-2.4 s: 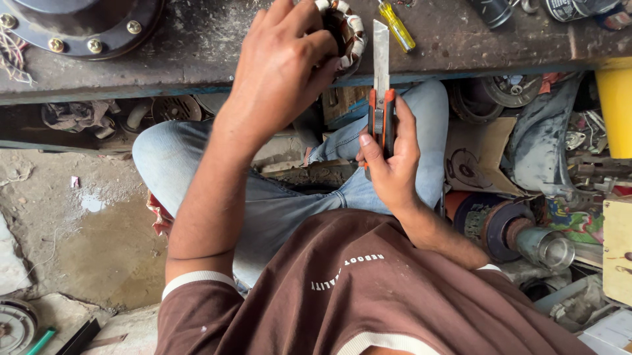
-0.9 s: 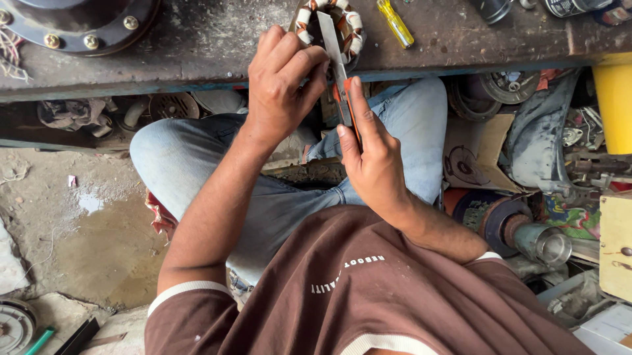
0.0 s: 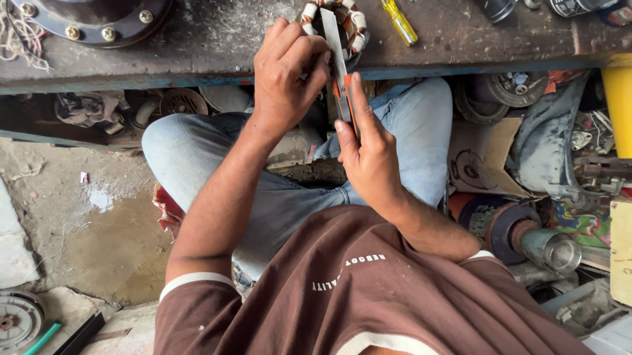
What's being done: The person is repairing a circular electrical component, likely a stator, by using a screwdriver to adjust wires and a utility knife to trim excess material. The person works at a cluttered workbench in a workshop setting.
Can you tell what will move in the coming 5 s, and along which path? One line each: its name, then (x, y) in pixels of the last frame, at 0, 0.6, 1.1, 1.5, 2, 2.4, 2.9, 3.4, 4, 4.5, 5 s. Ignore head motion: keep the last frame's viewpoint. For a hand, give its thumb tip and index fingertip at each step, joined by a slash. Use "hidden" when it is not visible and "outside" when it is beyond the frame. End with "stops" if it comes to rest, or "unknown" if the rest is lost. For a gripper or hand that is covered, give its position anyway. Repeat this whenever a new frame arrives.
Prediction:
orange and black utility knife: (342, 89) (347, 105) (356, 93) (349, 98) (348, 112) (352, 113) (354, 116) (350, 116) (350, 115) (350, 116) (356, 113)
left hand: (332, 53)/(328, 42) (329, 46)/(327, 43) (311, 49)/(306, 45) (316, 48)/(316, 32) (315, 55)/(312, 43) (314, 56)/(311, 49) (317, 61)/(310, 57) (320, 52)/(316, 40) (309, 61)/(307, 54) stops
right hand: (340, 126)/(357, 79) (345, 134)/(362, 90) (348, 125)/(370, 85) (350, 131)/(366, 94) (352, 142)/(361, 108) (357, 143)/(360, 114) (357, 145)/(363, 116) (354, 145)/(360, 116) (355, 143)/(358, 113) (358, 149)/(358, 115) (365, 147)/(364, 113)

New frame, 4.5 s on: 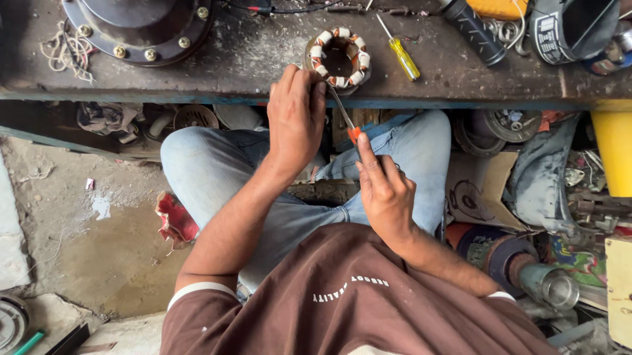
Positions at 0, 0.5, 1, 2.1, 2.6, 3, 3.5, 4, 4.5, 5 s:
orange and black utility knife: (354, 135) (361, 133) (376, 132) (358, 115) (351, 103) (359, 119) (355, 111) stops
left hand: (321, 86)/(317, 83) (321, 87)/(319, 81) (330, 89)/(322, 78) (334, 91)/(331, 86) (334, 89)/(330, 85) (331, 88)/(329, 88) (332, 84)/(322, 84) (330, 92)/(323, 86) (338, 80)/(331, 70) (328, 92)/(324, 102)
right hand: (360, 166)/(363, 135) (367, 164)/(368, 133) (378, 159)/(390, 131) (362, 143)/(369, 114) (355, 132)/(363, 101) (363, 146)/(369, 113) (359, 141)/(365, 109) stops

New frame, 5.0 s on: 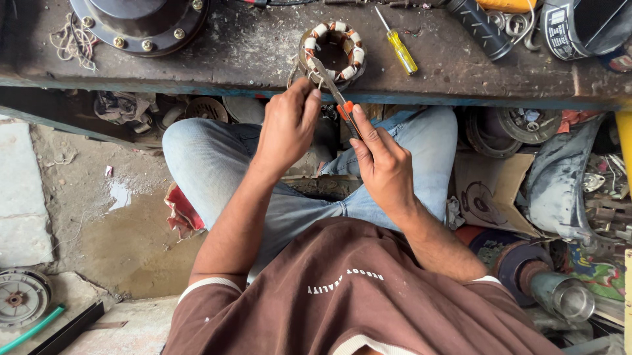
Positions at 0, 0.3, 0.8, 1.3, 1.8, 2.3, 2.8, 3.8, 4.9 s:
orange and black utility knife: (346, 110) (345, 112) (343, 109) (397, 81) outside outside outside outside outside
left hand: (319, 89)/(315, 98) (312, 90)/(305, 106) (303, 76)/(301, 97) (303, 74)/(301, 93) (328, 60)/(330, 44) (332, 49)/(332, 30) (333, 38)/(327, 32) (324, 63)/(302, 58) (321, 36)/(306, 34)
right hand: (352, 141)/(356, 107) (353, 142)/(352, 110) (357, 139)/(344, 107) (394, 109)/(411, 69) outside outside outside outside outside

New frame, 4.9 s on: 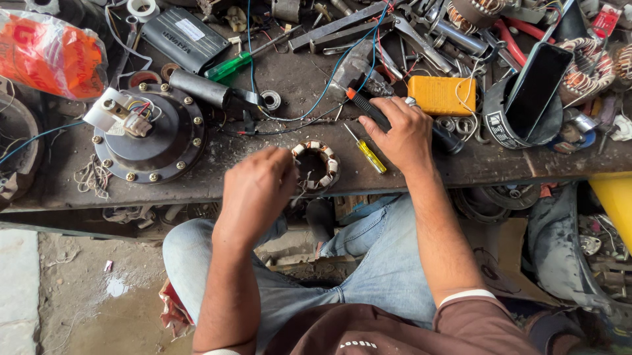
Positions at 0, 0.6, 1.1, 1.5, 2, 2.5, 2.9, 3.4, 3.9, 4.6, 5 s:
orange and black utility knife: (359, 101) (353, 108) (339, 141) (339, 141) (339, 141) (339, 141) (339, 141) (339, 141) (339, 141) (339, 141) (339, 135)
left hand: (299, 177)/(288, 176) (269, 133)/(258, 132) (234, 193)/(227, 152) (139, 264)/(206, 194) (105, 230)/(175, 194) (185, 152)/(198, 160) (201, 140)/(209, 149) (257, 141)/(250, 145) (308, 194)/(304, 186) (298, 194)/(294, 177) (298, 176)/(286, 167)
right hand: (359, 118)/(372, 103) (353, 132)/(371, 108) (300, 264)/(311, 243) (263, 310)/(273, 278) (257, 328)/(261, 308) (310, 210)/(310, 203) (301, 205)/(297, 197) (326, 177)/(325, 180) (319, 173)/(319, 173) (358, 153)/(365, 129) (350, 156)/(362, 135)

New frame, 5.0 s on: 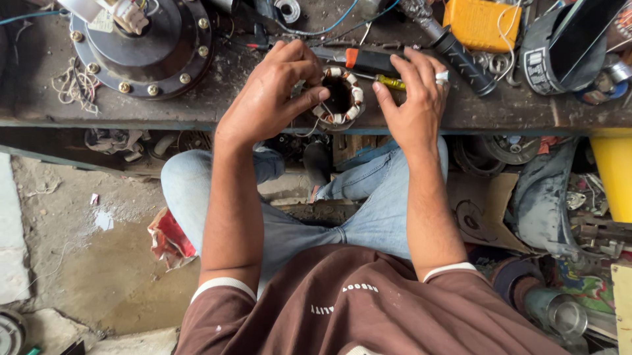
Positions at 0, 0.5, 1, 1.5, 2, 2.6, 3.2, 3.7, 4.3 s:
orange and black utility knife: (367, 61) (366, 62) (398, 31) (448, 52) (367, 145) (355, 151) (336, 147) (329, 149) (327, 161)
left hand: (326, 97)/(314, 86) (317, 122)/(323, 96) (328, 101)/(322, 92) (327, 95)/(311, 94) (323, 118)/(315, 109) (322, 115)/(316, 107) (320, 121)/(312, 119) stops
right hand: (376, 87)/(395, 62) (378, 78)/(383, 50) (401, 53)/(409, 29) (439, 77)/(452, 54) (363, 163)/(364, 137) (348, 171)/(363, 132) (328, 171)/(343, 133) (324, 170)/(339, 138) (321, 175)/(335, 142)

